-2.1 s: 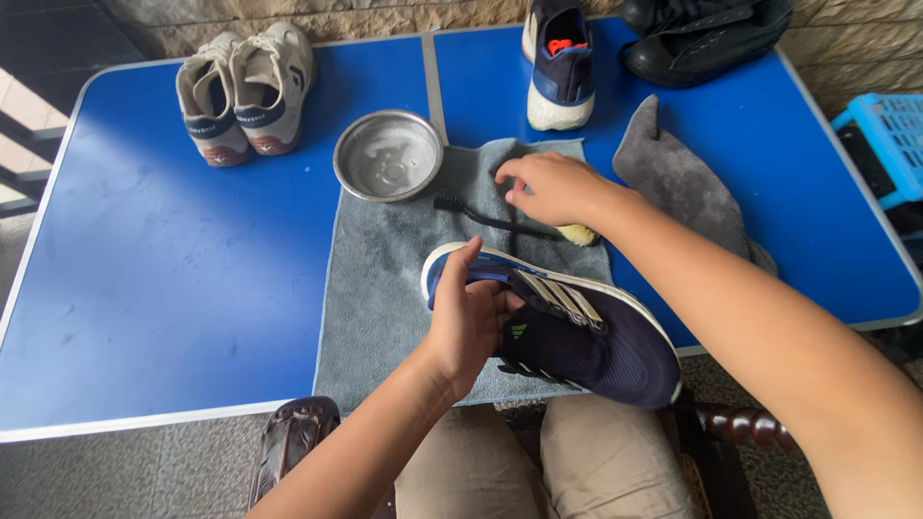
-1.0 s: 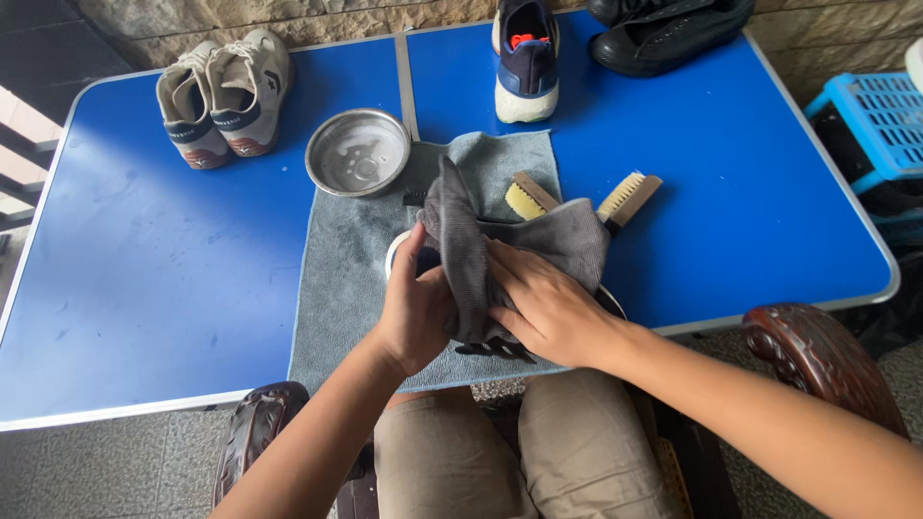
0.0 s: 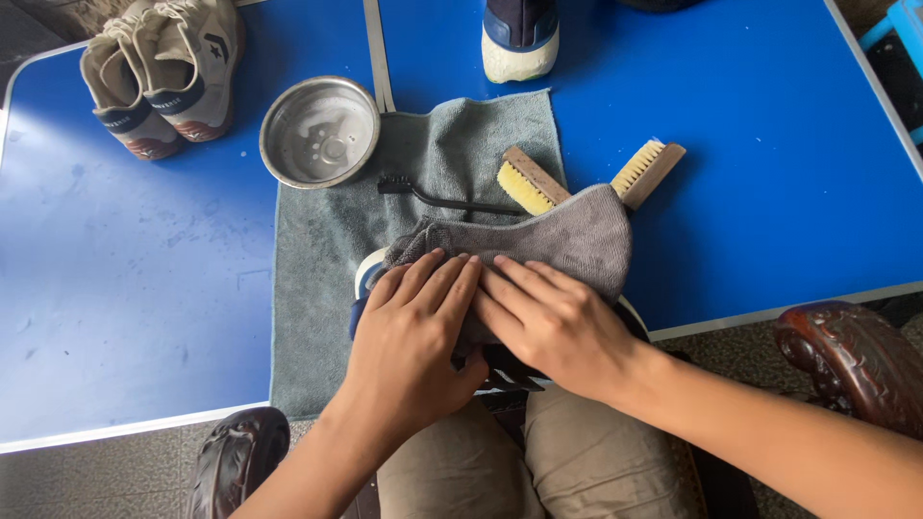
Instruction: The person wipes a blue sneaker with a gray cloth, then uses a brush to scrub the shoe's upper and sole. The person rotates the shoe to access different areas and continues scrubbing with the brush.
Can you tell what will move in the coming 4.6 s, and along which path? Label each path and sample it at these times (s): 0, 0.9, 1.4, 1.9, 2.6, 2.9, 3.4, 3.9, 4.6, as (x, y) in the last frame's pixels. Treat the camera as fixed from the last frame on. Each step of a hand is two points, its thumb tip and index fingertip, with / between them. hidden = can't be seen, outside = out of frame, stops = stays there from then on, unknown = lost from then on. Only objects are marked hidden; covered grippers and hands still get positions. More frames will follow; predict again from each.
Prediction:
navy sneaker with white stripes: (490, 346) (480, 345) (471, 352) (477, 348) (488, 349) (491, 343) (487, 334) stops
dark gray cloth: (526, 252) (509, 280) (514, 279) (504, 272) (508, 283) (511, 276) (507, 267) (507, 262) (529, 282)
left hand: (475, 356)/(477, 261) (471, 304)/(490, 277) (479, 307)/(492, 286) (473, 300)/(475, 288) (464, 298)/(467, 294) (458, 291)/(463, 288) (460, 283)/(470, 272) (467, 293)/(484, 269) (475, 313)/(459, 274)
right hand: (506, 303)/(470, 286) (552, 327)/(506, 275) (545, 310)/(506, 297) (536, 303)/(493, 282) (575, 324)/(506, 288) (570, 295)/(542, 288) (565, 297)/(519, 264) (558, 306)/(514, 254) (495, 287)/(507, 288)

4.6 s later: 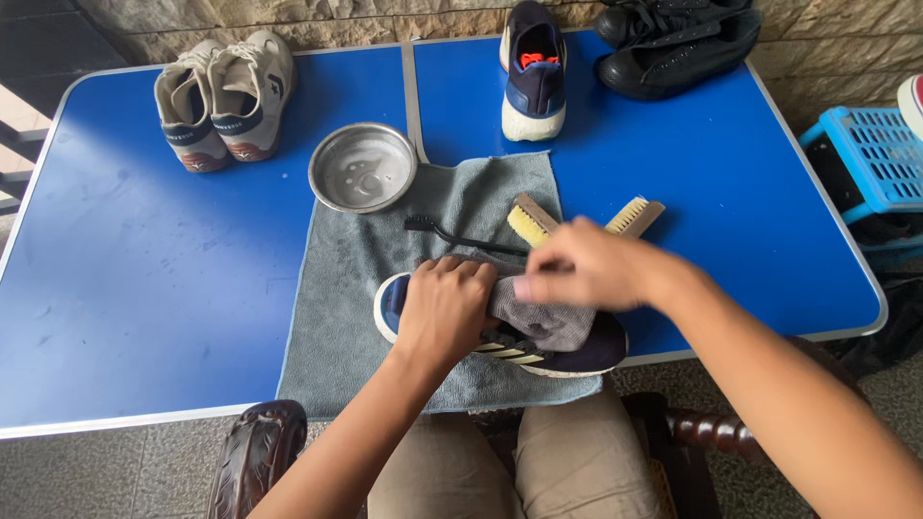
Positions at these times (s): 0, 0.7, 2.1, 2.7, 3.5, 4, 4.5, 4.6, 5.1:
navy sneaker with white stripes: (502, 337) (497, 319) (483, 328) (516, 348) (518, 333) (527, 334) (531, 339) (534, 339) (522, 320)
dark gray cloth: (537, 303) (535, 284) (548, 309) (545, 299) (540, 287) (546, 283) (550, 288) (554, 283) (547, 280)
left hand: (493, 322)/(484, 287) (487, 284)/(501, 268) (530, 318)/(520, 324) (528, 299)/(532, 289) (527, 296)/(534, 277) (522, 293)/(532, 274) (531, 292)/(536, 280) (534, 291)/(539, 279) (508, 280)/(520, 253)
right hand: (523, 291)/(526, 299) (512, 159)/(536, 166) (535, 375)/(528, 285) (546, 336)/(540, 298) (565, 321)/(543, 261) (570, 305)/(542, 280) (567, 292)/(540, 284) (570, 296)/(558, 292) (568, 274)/(547, 259)

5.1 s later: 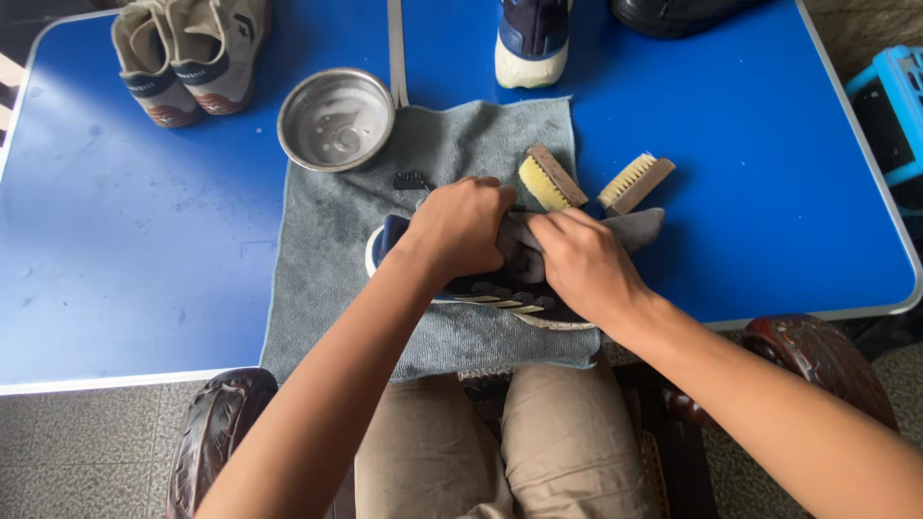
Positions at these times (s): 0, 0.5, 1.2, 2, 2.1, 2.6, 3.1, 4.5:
dark gray cloth: (526, 245) (521, 235) (527, 235) (594, 230) (577, 228) (540, 233) (531, 242) (514, 232)
left hand: (482, 245)/(497, 214) (474, 231)/(511, 207) (491, 235)/(503, 218) (489, 230)/(507, 213) (497, 240)/(501, 226) (477, 240)/(501, 222) (474, 228)/(495, 214) (479, 244)/(478, 190)
right hand: (551, 238)/(528, 222) (547, 228)/(527, 214) (559, 232)/(551, 222) (441, 355)/(398, 316) (396, 486)/(334, 447) (540, 244)/(529, 223) (552, 240)/(541, 228) (545, 233)/(554, 227)

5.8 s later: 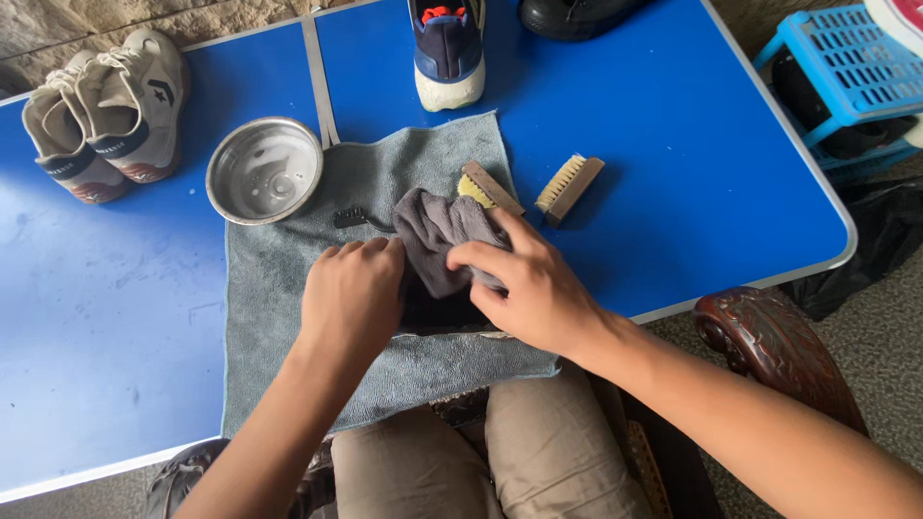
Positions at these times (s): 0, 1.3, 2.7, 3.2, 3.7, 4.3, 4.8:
navy sneaker with white stripes: (440, 306) (406, 311) (421, 334) (373, 387) (439, 344) (428, 344) (425, 361)
dark gray cloth: (447, 238) (401, 283) (614, 110) (568, 206) (580, 221) stops
left hand: (385, 276)/(393, 267) (354, 350)/(354, 337) (297, 319)/(303, 312) (261, 299)/(271, 286) (349, 268)/(338, 236) (396, 327)/(389, 325) (380, 381)/(398, 399)
right hand: (480, 276)/(454, 264) (453, 320)/(423, 285) (643, 120)/(642, 67) (546, 259)/(573, 188) (446, 318)/(485, 217) (452, 344)/(462, 246) (453, 380)/(457, 236)

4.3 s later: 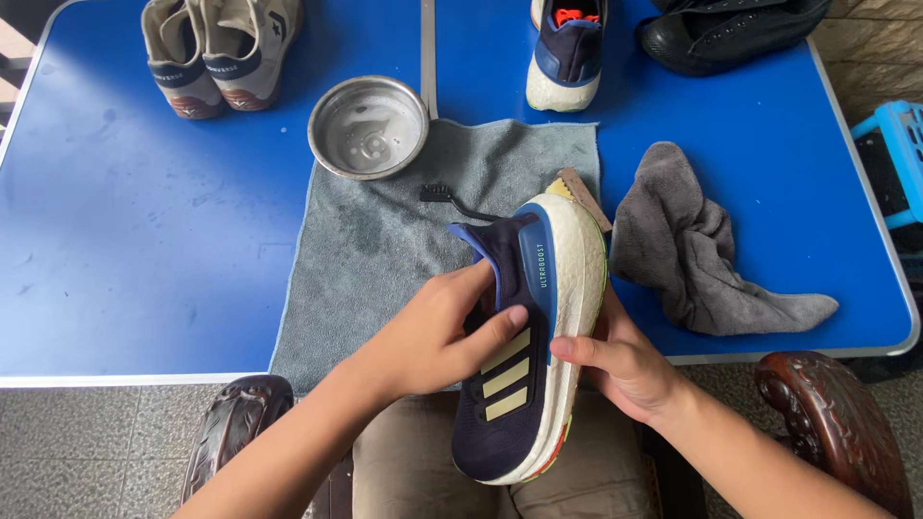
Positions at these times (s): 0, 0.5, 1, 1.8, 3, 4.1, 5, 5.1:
navy sneaker with white stripes: (528, 339) (518, 353) (544, 333) (585, 339) (598, 284) (458, 229) (483, 241) (504, 252)
dark gray cloth: (689, 252) (689, 252) (689, 252) (742, 236) (790, 187) stops
wooden brush with cream bristles: (657, 219) (657, 219) (657, 219) (657, 219) (698, 202) hidden outside outside
left hand: (517, 316)/(500, 311) (468, 362)/(472, 383) (478, 349)/(514, 357) (462, 354)/(550, 328) (619, 385)/(603, 294) (477, 281)/(468, 235) (435, 319)/(467, 281) (401, 321)/(464, 272)
right hand: (549, 344)/(565, 252) (559, 380)/(577, 242) (594, 332)/(587, 224) (780, 199)/(779, 193) (650, 238)/(716, 185) (342, 158)/(346, 82) (308, 12)/outside (367, 43)/outside

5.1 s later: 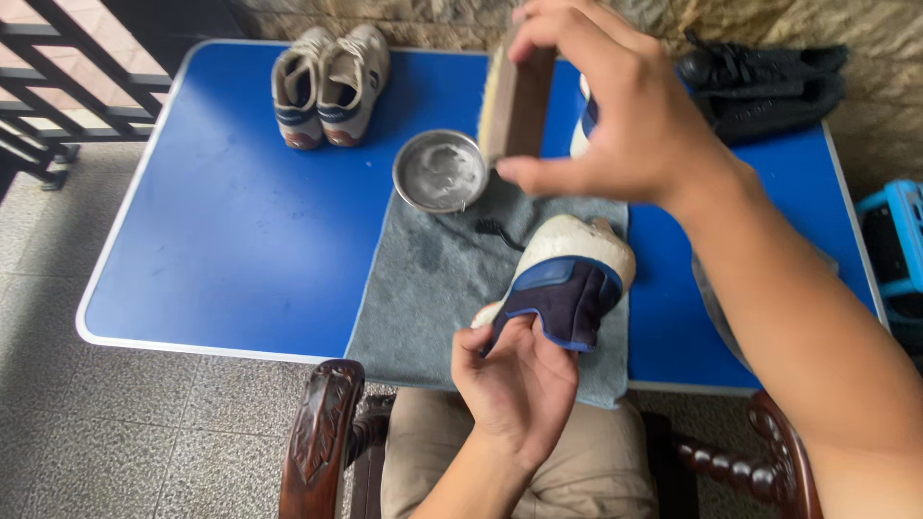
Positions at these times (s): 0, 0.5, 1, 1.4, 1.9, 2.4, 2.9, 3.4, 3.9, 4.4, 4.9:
navy sneaker with white stripes: (562, 285) (590, 302) (564, 279) (557, 282) (585, 281) (559, 300) (554, 308) (560, 305) (507, 322) (500, 330) (495, 329)
wooden brush with cream bristles: (516, 98) (830, 334) (804, 334) (733, 294) (776, 259) (694, 265) (679, 267) (654, 284) (634, 312) (633, 329) (615, 340)
left hand: (489, 326)/(533, 296) (531, 299)/(622, 266) (503, 272)/(571, 290) (510, 277)/(605, 254) (527, 274)/(636, 257) (551, 242)/(621, 276) (546, 248)/(621, 316) (596, 355)/(612, 332) (583, 400)/(563, 311) (577, 405)/(578, 337) (577, 402)/(565, 327)
right hand: (505, 163)/(521, 61) (649, 312)/(701, 236) (641, 322)/(690, 254) (633, 343)/(666, 263) (651, 306)/(701, 243) (624, 325)/(653, 264) (623, 319)/(647, 262) (605, 340)/(645, 284) (599, 366)/(648, 337) (599, 375)/(642, 350) (591, 387)/(629, 357)

